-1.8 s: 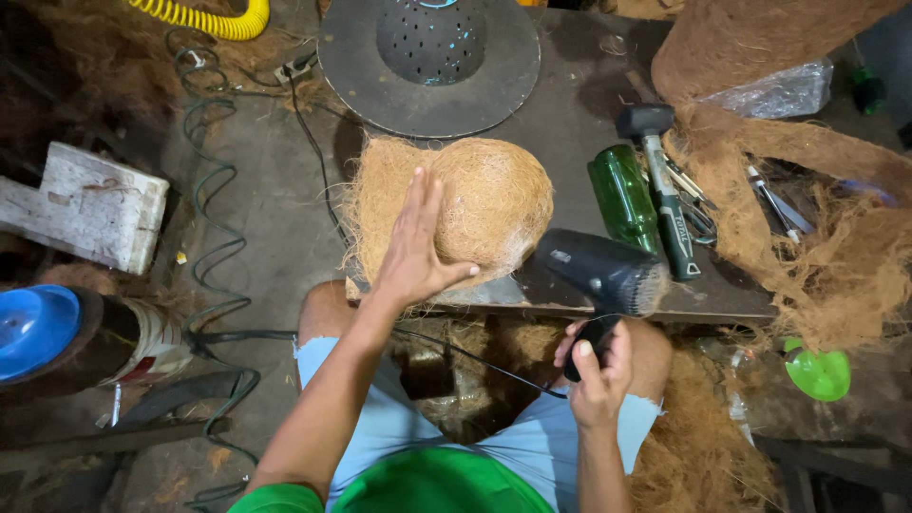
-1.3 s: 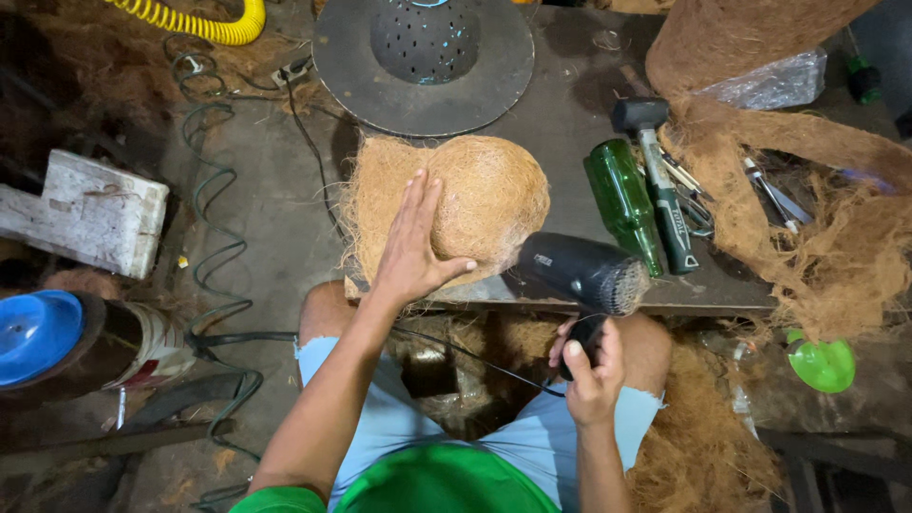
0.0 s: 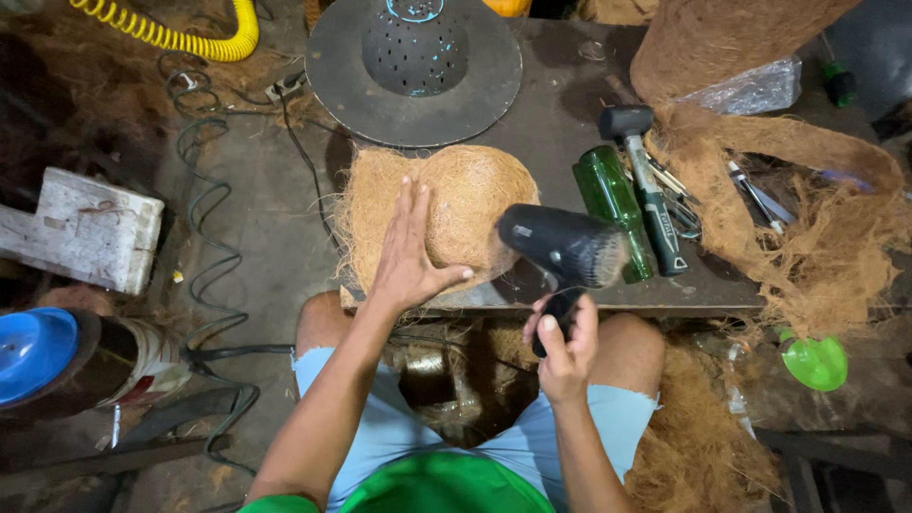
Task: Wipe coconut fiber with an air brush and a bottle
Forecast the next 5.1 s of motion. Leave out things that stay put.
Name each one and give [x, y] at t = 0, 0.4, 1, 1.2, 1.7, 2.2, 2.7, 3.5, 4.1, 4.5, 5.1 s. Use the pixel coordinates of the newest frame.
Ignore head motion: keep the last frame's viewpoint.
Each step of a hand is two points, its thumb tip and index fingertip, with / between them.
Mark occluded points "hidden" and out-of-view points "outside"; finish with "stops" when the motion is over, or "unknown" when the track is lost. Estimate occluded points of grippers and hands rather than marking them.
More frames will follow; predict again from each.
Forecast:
coconut fiber hat: [447, 217] [456, 206] [428, 193] [423, 192] [408, 155] stops
black hair dryer: [561, 252] [518, 238] [495, 254] [497, 253] [511, 225] [499, 218] [463, 225] [495, 230] [481, 235] [483, 235] [497, 232]
left hand: [473, 275]/[432, 184] [473, 274]/[447, 170] [444, 275]/[411, 160] [436, 263]/[404, 166] [417, 221]/[384, 132] [429, 228]/[383, 156] stops
right hand: [546, 318]/[551, 297] [522, 305]/[524, 287] [503, 315]/[514, 291] [508, 315]/[515, 292] [507, 291]/[514, 269] [498, 281]/[506, 260] [477, 282]/[488, 253] [497, 288]/[507, 263] [489, 292]/[499, 266] [489, 291]/[499, 267] [498, 289]/[508, 262]

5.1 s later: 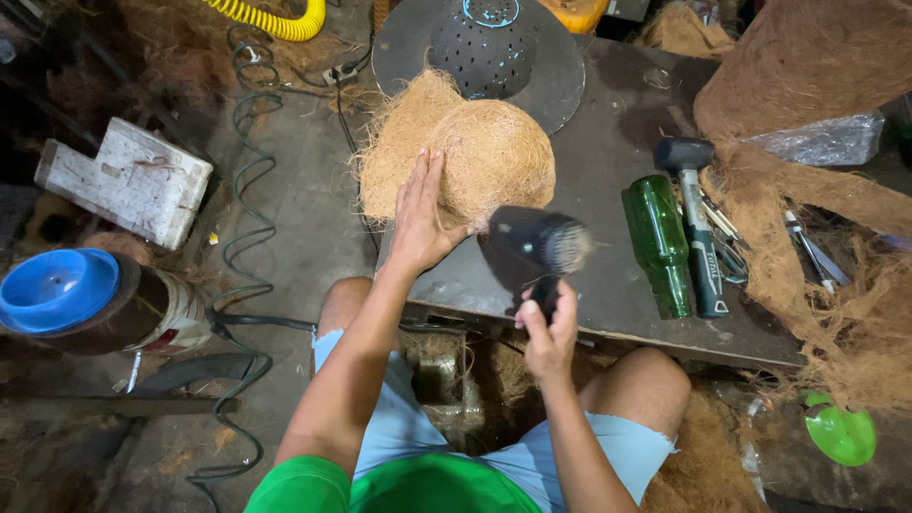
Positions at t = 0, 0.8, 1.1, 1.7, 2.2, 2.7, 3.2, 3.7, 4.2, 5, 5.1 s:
black hair dryer: [540, 245] [570, 241] [569, 241] [568, 241] [569, 242] [566, 240] [563, 241] stops
right hand: [533, 302]/[545, 277] [555, 295]/[563, 273] [554, 295]/[563, 272] [553, 295]/[560, 274] [553, 295]/[560, 274] stops

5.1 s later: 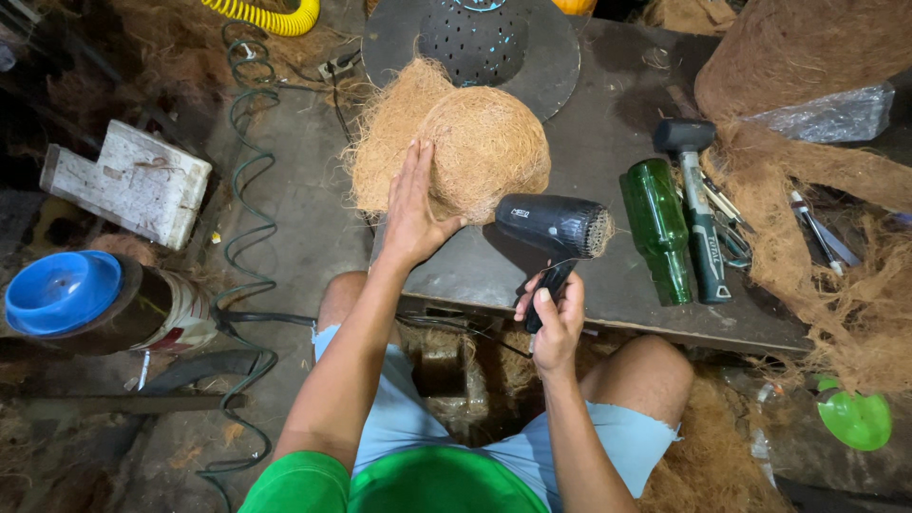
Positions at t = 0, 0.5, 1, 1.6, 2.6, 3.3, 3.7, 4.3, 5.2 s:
black hair dryer: [553, 232] [549, 232] [551, 232] [547, 233] [552, 233] [545, 234] [510, 248] [477, 257] [597, 198]
left hand: [465, 224]/[430, 140] [463, 223]/[429, 141] [467, 214]/[428, 141] [463, 198]/[426, 142] stops
right hand: [542, 289]/[551, 265] [540, 290]/[548, 266] [540, 291]/[548, 268] [540, 292]/[547, 270] [540, 292]/[546, 270] [537, 292]/[544, 270] [510, 304]/[530, 275] [486, 308]/[505, 279] [585, 248]/[586, 230]

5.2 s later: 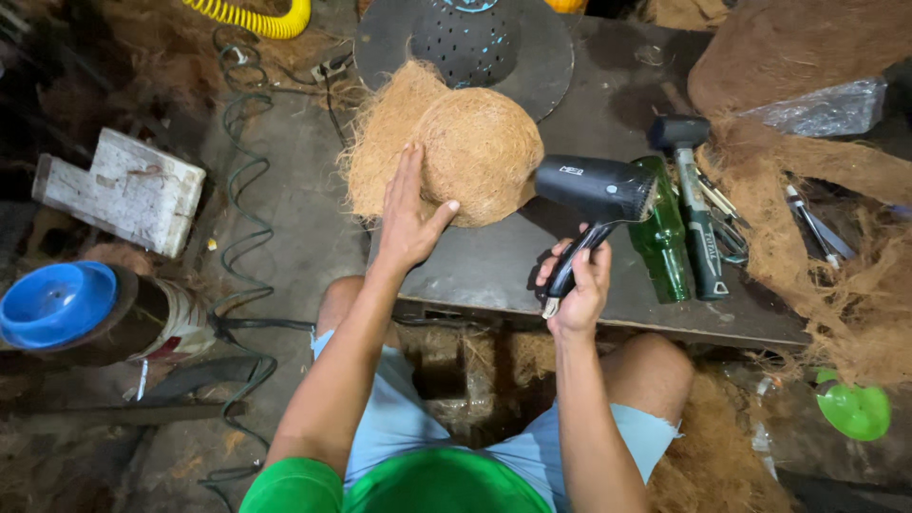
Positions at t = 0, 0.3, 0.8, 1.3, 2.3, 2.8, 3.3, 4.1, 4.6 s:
coconut fiber hat: [450, 147] [455, 148] [454, 154] [452, 162] [461, 178] stops
black hair dryer: [593, 197] [599, 195] [608, 199] [604, 209] [603, 249] [600, 250] [592, 256] [574, 255] [592, 262]
left hand: [459, 206]/[421, 146] [494, 184]/[433, 113] [499, 190]/[469, 97] [488, 212]/[447, 108] [493, 254]/[431, 151] [490, 263]/[441, 171] stops
right hand: [582, 247]/[583, 229] [591, 246]/[589, 226] [600, 253]/[595, 231] [599, 266]/[596, 241] [603, 306]/[598, 278] [597, 310]/[595, 279] [589, 317]/[589, 285] [577, 316]/[575, 283] [581, 321]/[584, 292]

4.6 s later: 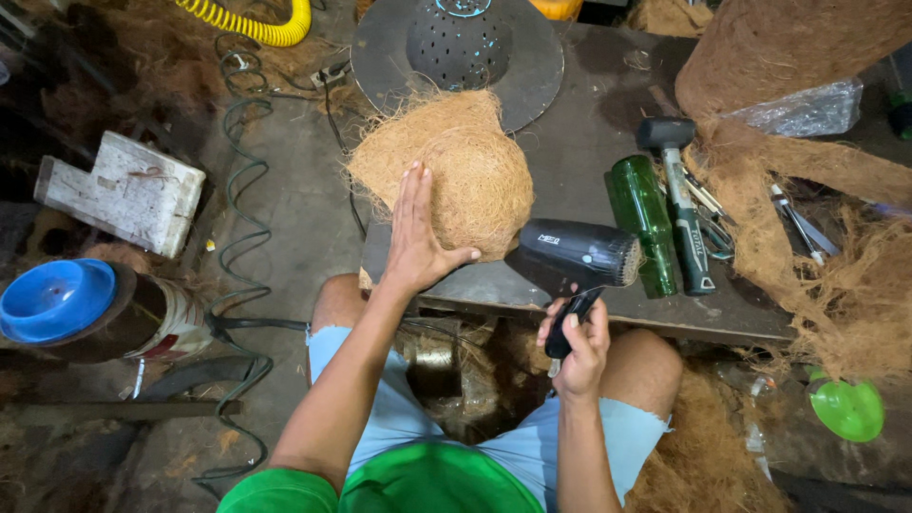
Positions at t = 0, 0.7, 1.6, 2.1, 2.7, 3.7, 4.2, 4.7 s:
coconut fiber hat: [452, 171] [450, 172] [451, 172] [447, 171] [442, 172] [445, 174] [428, 177] [441, 185]
black hair dryer: [581, 256] [580, 205] [557, 238] [567, 249] [589, 209] [572, 185] stops
left hand: [479, 256]/[430, 169] [478, 256]/[429, 171] [479, 256]/[431, 170] [479, 257]/[429, 170] [477, 255]/[428, 170] [471, 248]/[417, 169] [449, 244]/[365, 175] [465, 253]/[385, 187]
right hand: [571, 314]/[574, 286] [571, 272]/[576, 244] [551, 301]/[558, 272] [558, 311]/[564, 287] [581, 273]/[582, 252] [560, 234]/[581, 204] [552, 239]/[572, 209] [555, 243]/[569, 217]

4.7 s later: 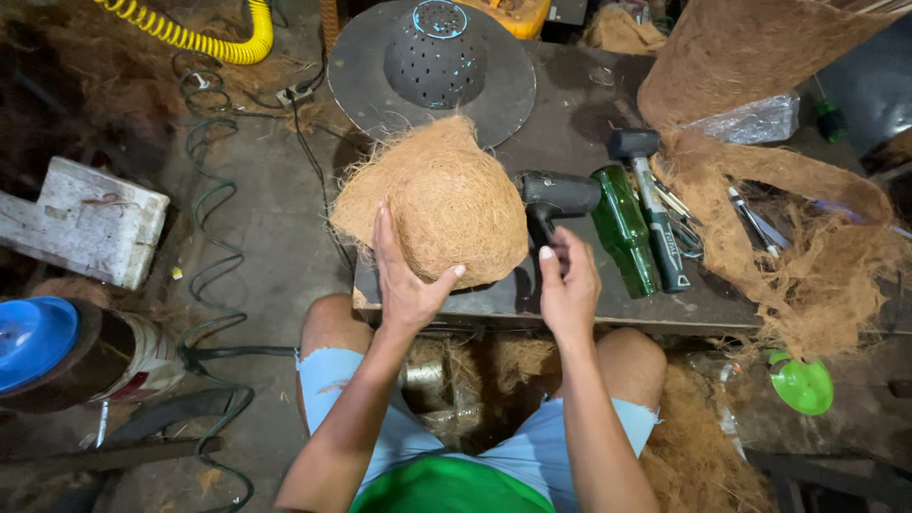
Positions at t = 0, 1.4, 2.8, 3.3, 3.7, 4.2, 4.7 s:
coconut fiber hat: [436, 205] [482, 195] [364, 202] [395, 195] [386, 213] [292, 173] [261, 145]
black hair dryer: [554, 197] [554, 197] [408, 397] [401, 387] [402, 397] [403, 384] [403, 384]
left hand: [462, 270]/[381, 209] [478, 283]/[440, 169] [381, 176]/[293, 140] [442, 228]/[336, 145] [430, 247]/[341, 172] [342, 196]/[213, 147] [323, 165]/[187, 114]
right hand: [546, 254]/[557, 229] [580, 164]/[568, 144] [456, 426]/[440, 402] [436, 409]/[422, 396] [439, 415]/[435, 387] [415, 173]/[420, 145] [385, 143]/[392, 112]

